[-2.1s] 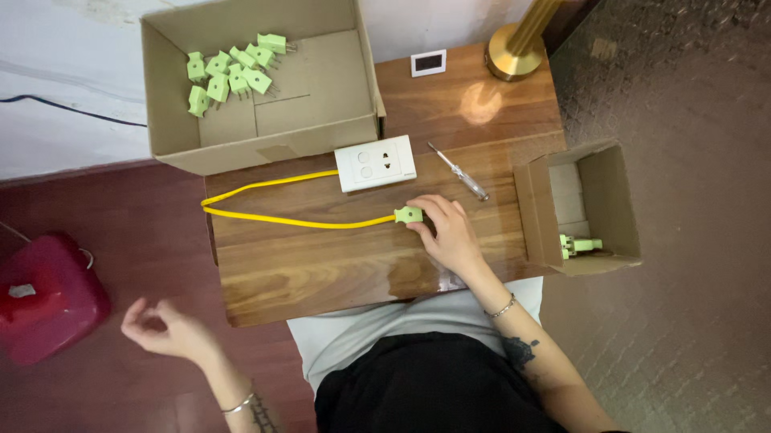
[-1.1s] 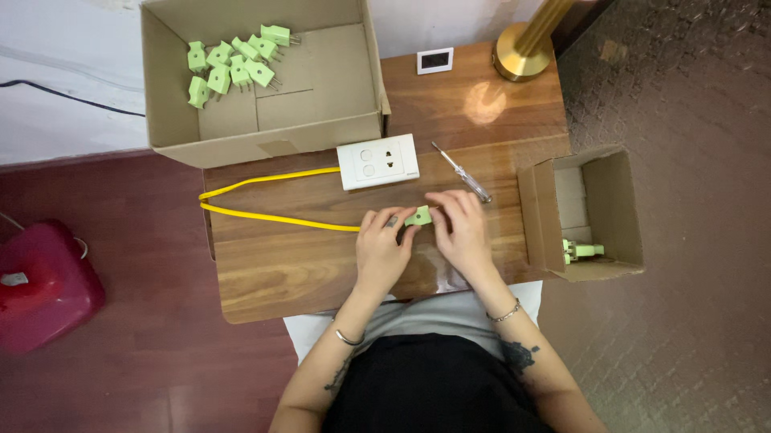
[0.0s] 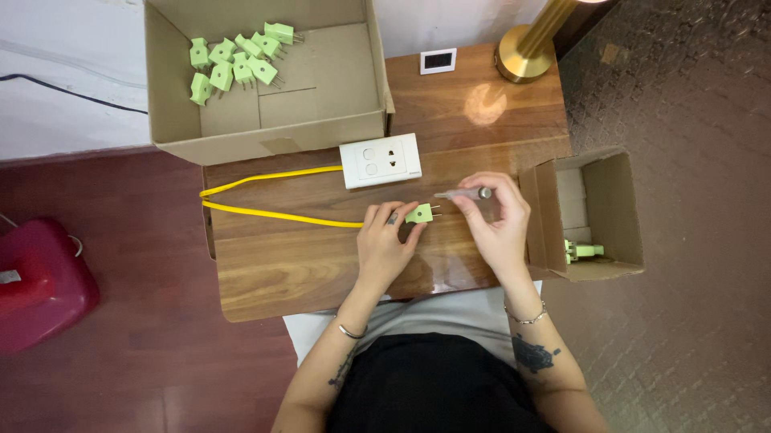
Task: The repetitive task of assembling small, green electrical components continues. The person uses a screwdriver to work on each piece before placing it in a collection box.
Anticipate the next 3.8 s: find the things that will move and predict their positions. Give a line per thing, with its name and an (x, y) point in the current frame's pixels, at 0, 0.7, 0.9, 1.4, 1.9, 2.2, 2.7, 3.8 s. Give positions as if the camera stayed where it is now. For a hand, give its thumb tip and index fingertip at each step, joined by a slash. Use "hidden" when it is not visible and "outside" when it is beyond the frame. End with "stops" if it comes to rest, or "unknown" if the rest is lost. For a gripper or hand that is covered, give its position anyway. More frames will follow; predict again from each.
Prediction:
clear-handled tester screwdriver: (464, 194) (437, 197) (436, 199) (434, 200) (425, 208) (426, 212) (429, 204) (429, 204)
right hand: (454, 191)/(465, 188) (421, 195)/(434, 190) (420, 195)/(434, 195) (417, 200)/(432, 198) (412, 208)/(414, 207) (431, 213)/(407, 194) (416, 212)/(423, 204) (408, 221)/(416, 193)

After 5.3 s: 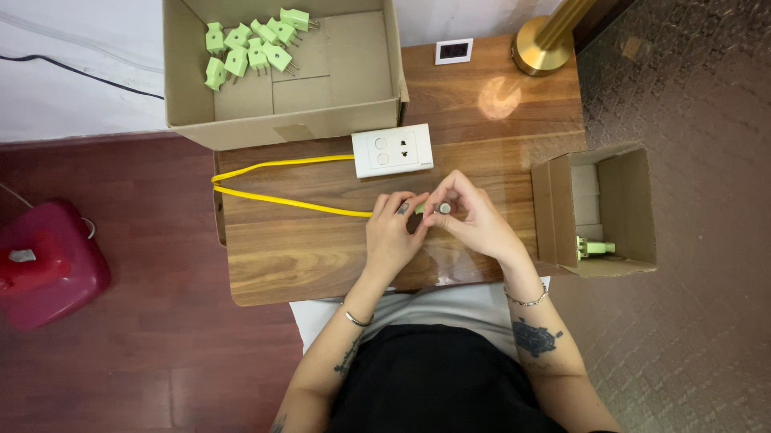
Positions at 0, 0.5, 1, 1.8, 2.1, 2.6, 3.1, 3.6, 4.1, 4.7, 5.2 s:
clear-handled tester screwdriver: (440, 208) (436, 194) (436, 205) (438, 201) (436, 196) (439, 204) (437, 196) (438, 200) (435, 197) (433, 201) (475, 185)
right hand: (421, 222)/(433, 203) (441, 198)/(423, 179) (424, 218)/(428, 203) (430, 216)/(433, 200) (444, 196)/(421, 186) (422, 219)/(435, 199) (430, 209)/(427, 178) (423, 215)/(433, 197) (428, 202)/(422, 191) (420, 209)/(424, 195) (473, 182)/(479, 175)

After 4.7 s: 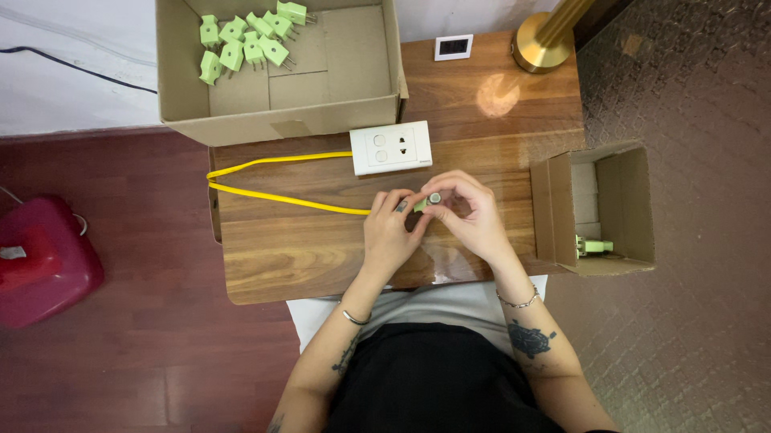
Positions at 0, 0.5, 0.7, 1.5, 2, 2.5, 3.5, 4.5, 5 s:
clear-handled tester screwdriver: (432, 200) (475, 183) (496, 164) (485, 156) stops
green plug cover: (422, 204) (429, 202) (429, 202) (428, 200) (426, 200) (425, 211) (423, 211) (440, 187) (434, 191)
left hand: (428, 215)/(425, 198) (431, 216)/(426, 196) (432, 216)/(426, 196) (430, 212)/(422, 194) (428, 213)/(420, 194) (423, 224)/(421, 204) (405, 219)/(406, 216) stops
right hand: (418, 208)/(423, 193) (473, 180)/(479, 173) (493, 169)/(502, 169) (463, 193)/(458, 188) (454, 197)/(446, 190) (428, 219)/(428, 204) (426, 221)/(428, 202) (444, 197)/(445, 174) (447, 198)/(436, 184)

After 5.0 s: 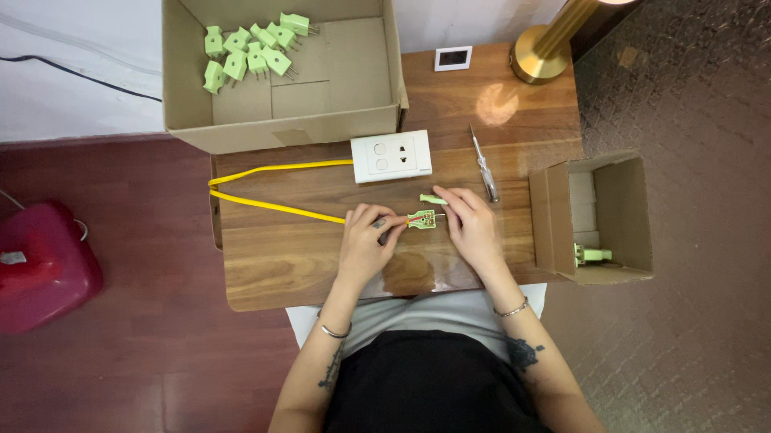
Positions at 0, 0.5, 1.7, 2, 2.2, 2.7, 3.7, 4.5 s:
brass plug prong: (432, 223) (432, 223) (432, 223) (432, 223) (432, 223) (432, 223) (434, 222) (443, 209)
right hand: (445, 206)/(435, 192) (445, 205)/(433, 196) (452, 208)/(440, 204) (441, 216)/(439, 212) (441, 214)/(439, 213) (452, 210)/(451, 209) (439, 229)/(439, 222) (451, 215)/(451, 214)

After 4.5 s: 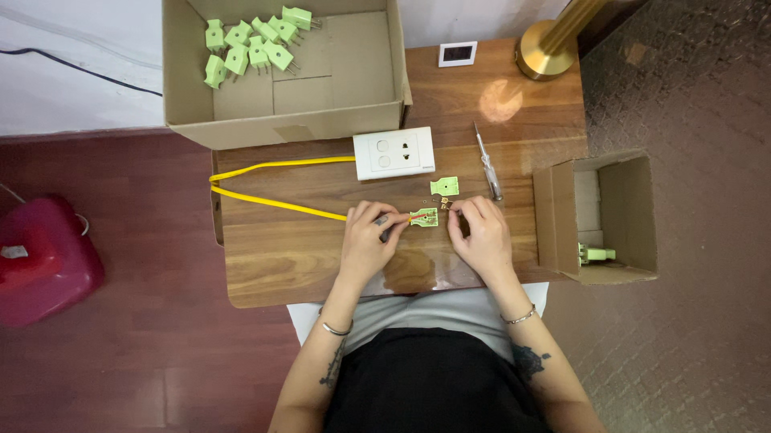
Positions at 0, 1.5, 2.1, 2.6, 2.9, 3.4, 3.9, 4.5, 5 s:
brass plug prong: (446, 207) hidden hidden hidden (446, 208) (447, 208) (439, 216) stops
left hand: (406, 223)/(408, 221) (407, 192)/(405, 194) (385, 193)/(391, 190) (425, 233)/(422, 206) (423, 231)/(421, 211) stops
right hand: (453, 214)/(453, 212) (435, 229)/(435, 212) (436, 228)/(435, 211) (442, 224)/(440, 209) (460, 218)/(456, 213) (453, 216)/(454, 211) (448, 218)/(447, 217) (445, 223)/(444, 221) (456, 211)/(456, 210)

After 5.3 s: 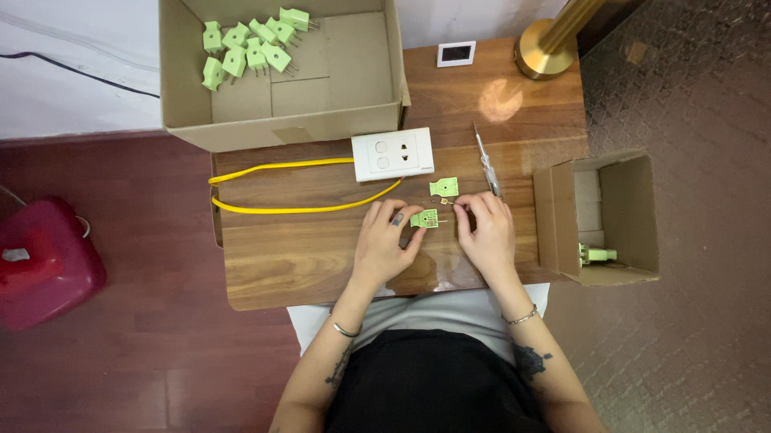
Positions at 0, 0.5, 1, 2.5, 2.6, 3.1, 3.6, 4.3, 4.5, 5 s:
green plug cover: (445, 186) (445, 186) (445, 186) (452, 187) (452, 187) (452, 190) (428, 219) stops
brass plug prong: (448, 201) (438, 212) (438, 215) (441, 216) (440, 216) (441, 216) hidden hidden hidden hidden
right hand: (458, 207)/(459, 205) (448, 213)/(449, 213) (445, 215)/(445, 214) (457, 197)/(456, 179) (455, 197)/(457, 179) (449, 202)/(459, 182) (434, 231)/(432, 211) stops

